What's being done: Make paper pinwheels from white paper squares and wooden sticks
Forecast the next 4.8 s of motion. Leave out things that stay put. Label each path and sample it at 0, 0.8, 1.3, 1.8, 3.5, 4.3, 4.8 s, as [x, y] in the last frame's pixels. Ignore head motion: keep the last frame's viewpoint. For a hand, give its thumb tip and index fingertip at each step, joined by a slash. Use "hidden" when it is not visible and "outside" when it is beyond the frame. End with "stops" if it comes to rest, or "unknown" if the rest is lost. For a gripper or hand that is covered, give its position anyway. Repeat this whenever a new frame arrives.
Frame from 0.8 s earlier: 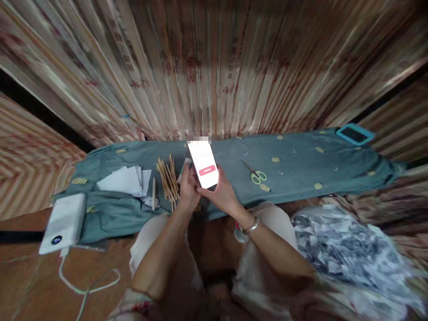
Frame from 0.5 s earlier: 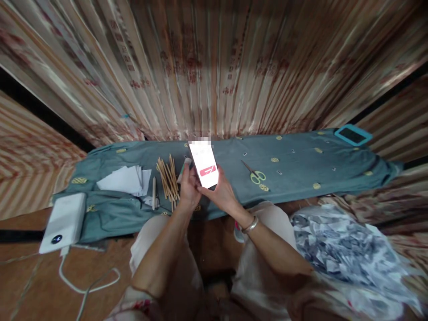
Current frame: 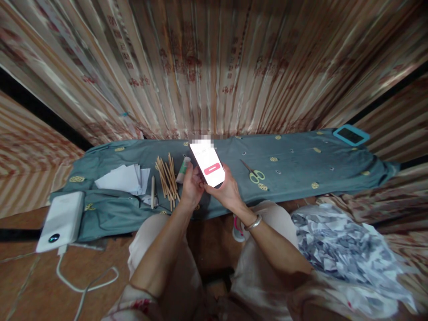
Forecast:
smartphone: [207, 163] [270, 153] [297, 158] [317, 160] [329, 162] [319, 160] [319, 160]
left hand: [190, 161]/[209, 164] [223, 188]/[224, 183] [220, 189]/[220, 183] [221, 189]/[221, 183] [221, 191]/[222, 183] [198, 176]/[196, 164] [203, 255]/[222, 271]
right hand: [204, 185]/[217, 165] [261, 171]/[275, 158] [287, 171]/[302, 166] [305, 171]/[325, 170] [321, 168]/[340, 168] [219, 162]/[221, 151] [212, 171]/[211, 161]

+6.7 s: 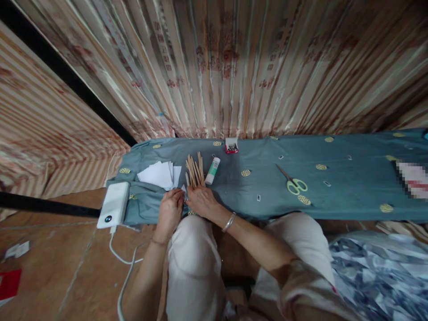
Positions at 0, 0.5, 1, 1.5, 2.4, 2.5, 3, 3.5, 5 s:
white paper square: [156, 174] [156, 174] [156, 174] [156, 171] [161, 171] [165, 171] [197, 156] [258, 147] [260, 166]
left hand: [182, 196]/[187, 194] [175, 197]/[180, 192] [168, 183]/[166, 178] [165, 180]/[165, 179] [167, 180]/[168, 179] [168, 179]/[169, 179] [191, 158]/[194, 158] [241, 142]/[235, 145] [250, 170]/[249, 169]
right hand: [187, 198]/[188, 192] [180, 195]/[183, 193] [184, 195]/[185, 195] [212, 197]/[211, 195] [218, 193]/[215, 187] stops

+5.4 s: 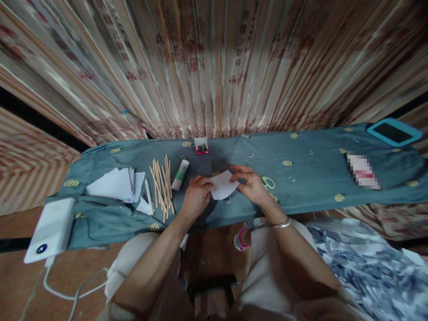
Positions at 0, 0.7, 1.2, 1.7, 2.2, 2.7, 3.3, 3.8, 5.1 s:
white paper square: [223, 185] [227, 192] [228, 193] [224, 191] stops
left hand: [206, 189]/[217, 189] [218, 200]/[220, 200] [217, 197]/[221, 187] [228, 210]/[234, 201] [229, 222]/[235, 208] [229, 222]/[235, 206] [230, 221]/[235, 205] [230, 220]/[235, 204] [227, 219]/[233, 205]
right hand: [234, 183]/[229, 183] [227, 207]/[226, 199] [231, 195]/[232, 197] [232, 195]/[231, 198] [231, 191]/[229, 193] [229, 189]/[228, 191] [229, 188]/[228, 191] [229, 188]/[228, 191] [234, 196]/[234, 189]

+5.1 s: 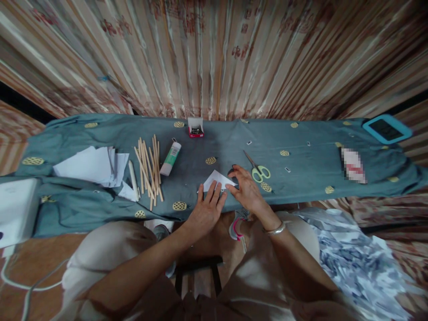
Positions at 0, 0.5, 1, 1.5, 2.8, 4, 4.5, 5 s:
left hand: [219, 207]/[226, 193] [213, 208]/[225, 195] [198, 217]/[207, 199] [201, 216]/[211, 197] [209, 185]/[219, 172] [207, 196]/[210, 194] [204, 194]/[208, 191] [202, 195]/[205, 186]
right hand: [227, 184]/[228, 178] [238, 185]/[235, 179] [241, 183]/[236, 179] [223, 184]/[223, 177] [225, 180]/[224, 178] [228, 188]/[223, 188] [225, 185]/[226, 189] [221, 183]/[222, 185]

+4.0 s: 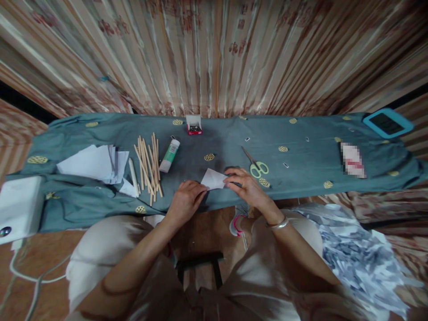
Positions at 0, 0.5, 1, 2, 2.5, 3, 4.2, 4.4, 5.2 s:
white paper square: [214, 180] [214, 181] [212, 182] [211, 182] [211, 180] [213, 180] [213, 179] [212, 181] [205, 164]
left hand: [206, 191]/[209, 190] [202, 189]/[206, 187] [201, 191]/[204, 182] [201, 188]/[202, 181] [222, 211]/[220, 188] [220, 211]/[219, 189] [196, 209]/[196, 194] [197, 193]/[195, 180] [204, 165]/[202, 165]
right hand: [226, 183]/[221, 184] [223, 181]/[224, 185] [219, 179]/[220, 181] [219, 178]/[220, 181] [219, 177]/[220, 180] [218, 179]/[219, 176] [230, 177]/[227, 174] [226, 180]/[224, 179] [246, 156]/[242, 151]

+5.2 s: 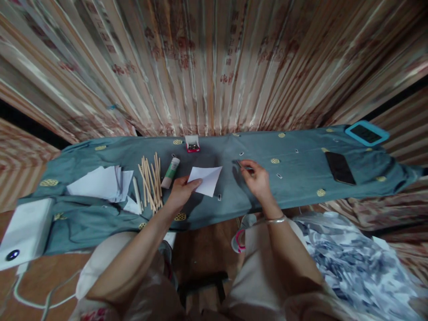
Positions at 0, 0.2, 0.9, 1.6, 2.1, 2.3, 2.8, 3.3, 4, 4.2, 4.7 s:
white paper square: [205, 179] [201, 177] [195, 170] [203, 178] [206, 185] [206, 187] [210, 184] [196, 169] [191, 162] stops
green-handled scissors: [246, 171] [248, 175] [234, 175] [229, 164] [229, 169] [229, 170] [232, 169] [224, 173] [207, 191] stops
left hand: [204, 180]/[201, 180] [200, 178]/[198, 177] [195, 172]/[192, 172] [201, 178]/[199, 178] [204, 185]/[200, 187] [204, 186]/[201, 188] [207, 185]/[204, 186] [194, 172]/[192, 172] [188, 166]/[188, 169] stops
right hand: [242, 170]/[238, 165] [249, 177]/[249, 173] [237, 180]/[239, 174] [231, 163]/[228, 166] [219, 182]/[222, 166] [219, 183]/[222, 167] [222, 177]/[225, 167] [222, 176]/[218, 175] [210, 200]/[204, 198] stops

